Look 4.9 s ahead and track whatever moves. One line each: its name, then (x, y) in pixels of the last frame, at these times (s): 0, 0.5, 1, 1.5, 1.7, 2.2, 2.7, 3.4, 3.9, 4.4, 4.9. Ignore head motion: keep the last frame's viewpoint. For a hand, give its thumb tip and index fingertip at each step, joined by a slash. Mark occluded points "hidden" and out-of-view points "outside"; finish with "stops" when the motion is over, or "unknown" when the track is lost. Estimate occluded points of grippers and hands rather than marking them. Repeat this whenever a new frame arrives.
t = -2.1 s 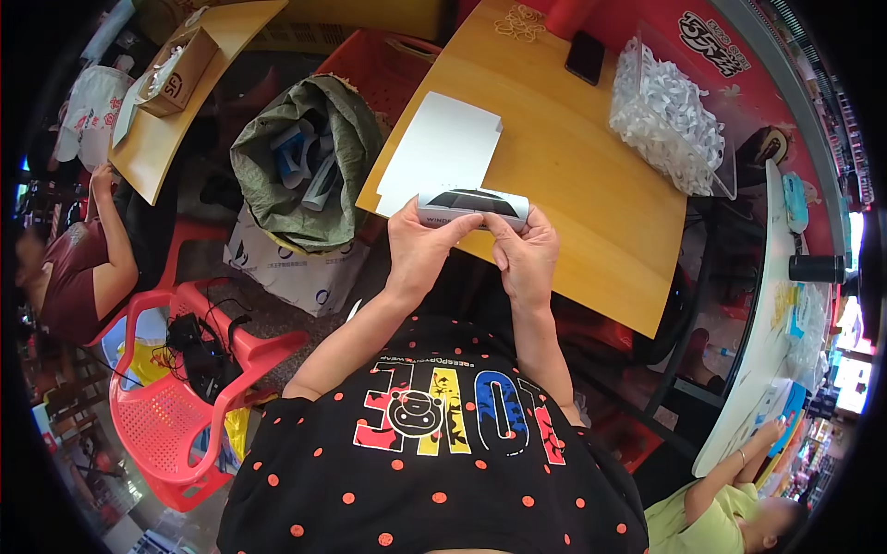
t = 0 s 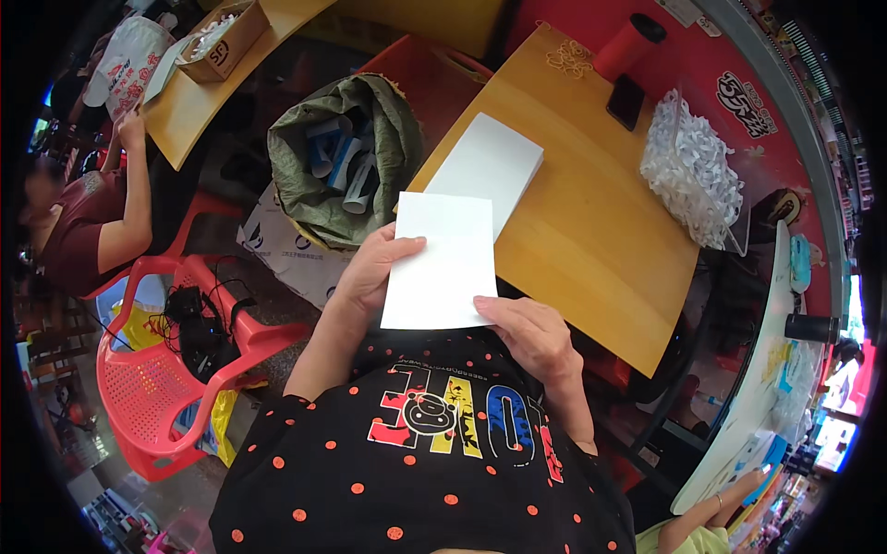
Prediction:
umbrella-printed paper sleeve: (441, 260) (477, 271) (488, 260) (491, 259) (488, 261) (487, 255) (483, 255) (480, 261) (470, 248) (480, 239) (491, 239)
left hand: (423, 238)/(434, 227) (448, 285)/(473, 286) (434, 262)/(454, 247) (446, 270)/(449, 266) (453, 279)/(463, 274) (461, 275)/(469, 262) (455, 269)/(465, 260) (458, 267)/(474, 263) (450, 260)/(465, 255) (466, 261)/(476, 243) (482, 265)/(489, 247)
right hand: (491, 318)/(489, 304) (527, 274)/(523, 274) (530, 262)/(530, 255) (528, 269)/(532, 264) (527, 271)/(531, 267) (524, 263)/(530, 256) (521, 264)/(528, 262) (517, 265)/(525, 265) (520, 261)/(534, 241) (524, 264)/(529, 263) (531, 264)/(537, 262)

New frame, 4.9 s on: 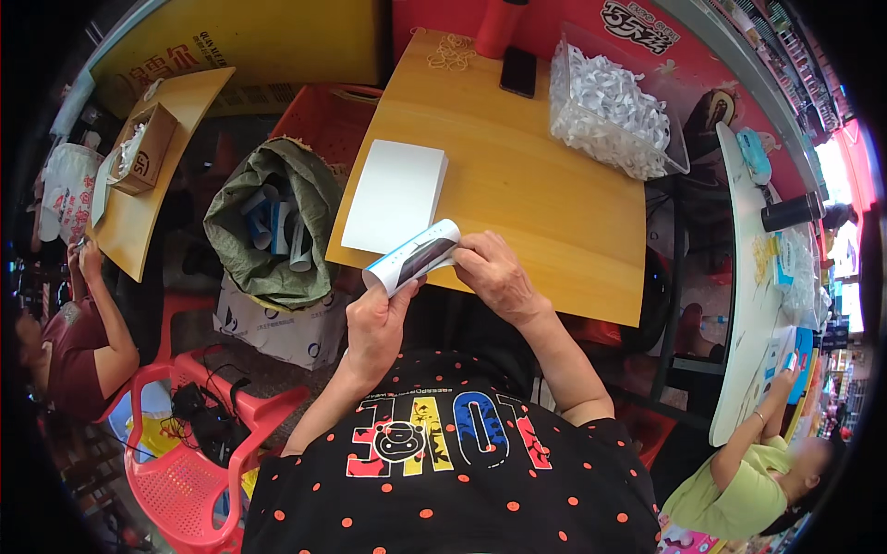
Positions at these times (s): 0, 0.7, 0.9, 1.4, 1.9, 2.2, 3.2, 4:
white adhesive backing strip: hidden hidden hidden hidden hidden (456, 257) (489, 305) hidden
left hand: (411, 283)/(413, 264) (409, 281)/(410, 261) (409, 280)/(410, 260) (405, 282)/(405, 264) (408, 291)/(404, 271) (412, 294)/(408, 272) (401, 285)/(402, 267) (380, 255)/(399, 250)
right hand: (461, 265)/(464, 262) (461, 260)/(461, 255) (460, 260)/(461, 254) (467, 247)/(468, 246) (458, 259)/(459, 261) (463, 260)/(466, 265) (536, 262)/(537, 266) (461, 252)/(469, 244)

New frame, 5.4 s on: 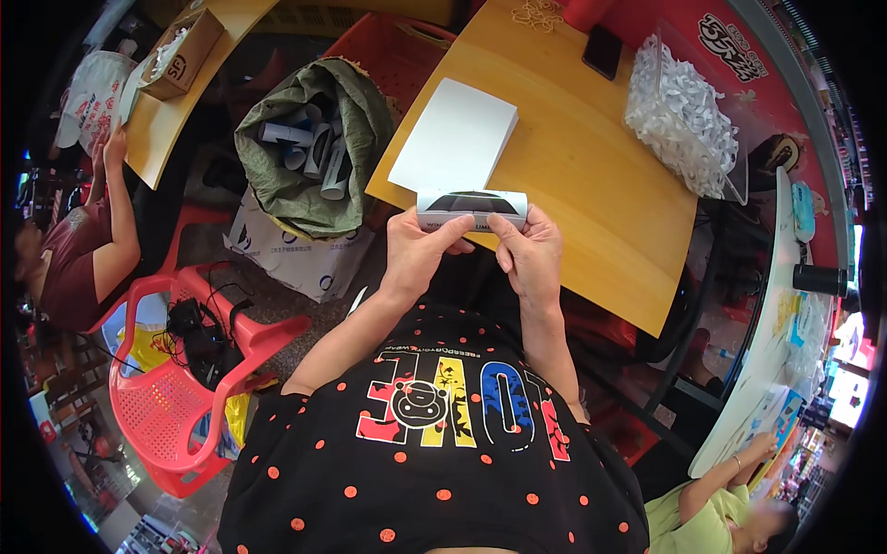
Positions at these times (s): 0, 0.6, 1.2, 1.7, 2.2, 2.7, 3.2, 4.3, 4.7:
umbrella-printed paper sleeve: (471, 211) (442, 239) (311, 129) stops
umbrella-printed paper sleeve: (453, 136) (453, 136) (453, 136) (451, 155) (449, 242) (473, 225) (481, 228) (468, 220) (472, 223)
left hand: (467, 220)/(466, 213) (392, 234)/(392, 246) (277, 166)/(280, 168) (356, 213)/(375, 223) (423, 251)/(440, 233) (399, 237)/(425, 212) (439, 249)/(452, 243) (430, 220)/(449, 215) (436, 229)/(453, 222)
right hand: (495, 217)/(496, 204) (484, 236)/(480, 244) (470, 209)/(483, 173) (497, 211)/(497, 193) (517, 257)/(514, 251) (522, 230)/(519, 224) (528, 227)/(534, 225) (511, 221)/(517, 216) (514, 222)/(517, 213)

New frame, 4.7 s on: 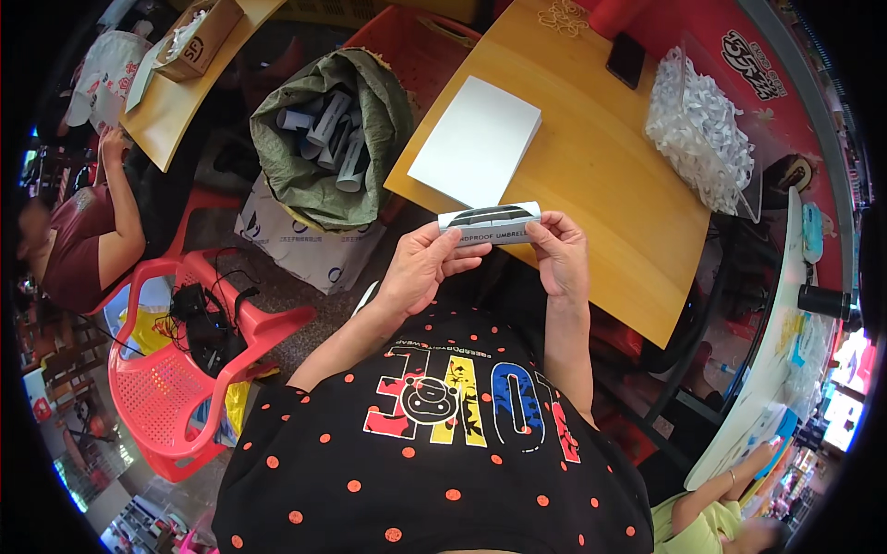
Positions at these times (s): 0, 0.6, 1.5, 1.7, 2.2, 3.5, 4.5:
umbrella-printed paper sleeve: (489, 224) (488, 226) (475, 226) (468, 217) (473, 204) (490, 201) (493, 209)
left hand: (454, 228)/(471, 222) (457, 232)/(478, 228) (461, 234)/(474, 227) (453, 228)/(467, 219) (462, 223)/(471, 211) (485, 226)/(490, 210) (488, 234)/(491, 215)
right hand: (532, 226)/(536, 217) (529, 225)/(528, 214) (518, 226)/(516, 216) (513, 226)/(518, 213) (528, 229)/(532, 230) (534, 224)/(542, 224) (543, 222)/(542, 218)

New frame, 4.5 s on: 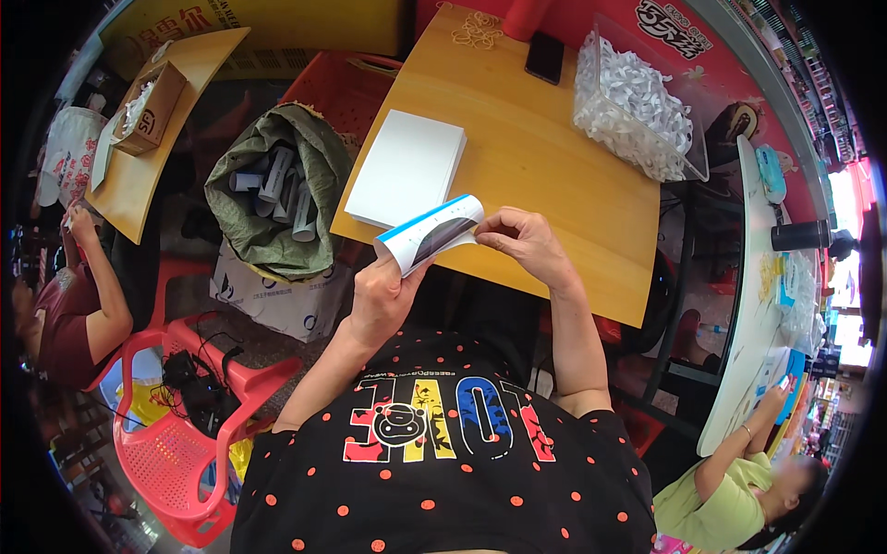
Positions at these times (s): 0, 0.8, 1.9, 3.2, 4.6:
umbrella-printed paper sleeve: (430, 233) (430, 237) (405, 225) (429, 226) (322, 244)
left hand: (428, 258)/(427, 239) (426, 262)/(430, 242) (389, 240)/(404, 228) (415, 239)/(427, 231) (287, 258)/(290, 266)
right hand: (481, 234)/(481, 231) (476, 281)/(479, 262) (634, 104)/(639, 100) (446, 231)/(454, 215) (478, 228)/(463, 228)

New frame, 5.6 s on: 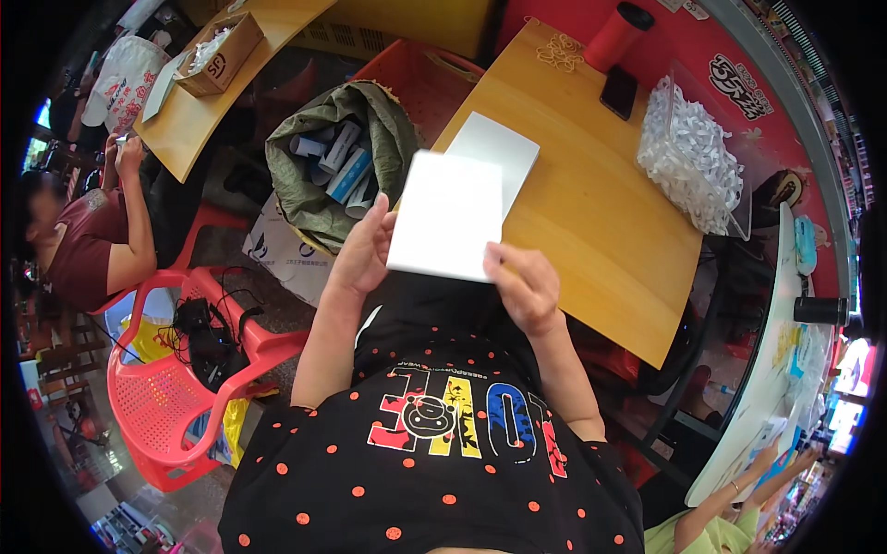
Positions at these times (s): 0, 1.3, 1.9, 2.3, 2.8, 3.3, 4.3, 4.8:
umbrella-printed paper sleeve: (448, 216) (488, 319) (459, 316) (464, 304) (481, 267) (493, 246) (514, 244) (511, 240)
left hand: (388, 201)/(415, 216) (444, 332)/(460, 329) (431, 339)/(441, 326) (433, 315)/(447, 304) (450, 270)/(465, 270) (461, 244)/(478, 245) (486, 234)/(499, 242) (491, 246)/(500, 239)
right hand: (498, 270)/(494, 259) (534, 326)/(537, 323) (512, 328)/(519, 323) (513, 311)/(515, 302) (525, 277)/(527, 268) (535, 263)/(533, 255) stops

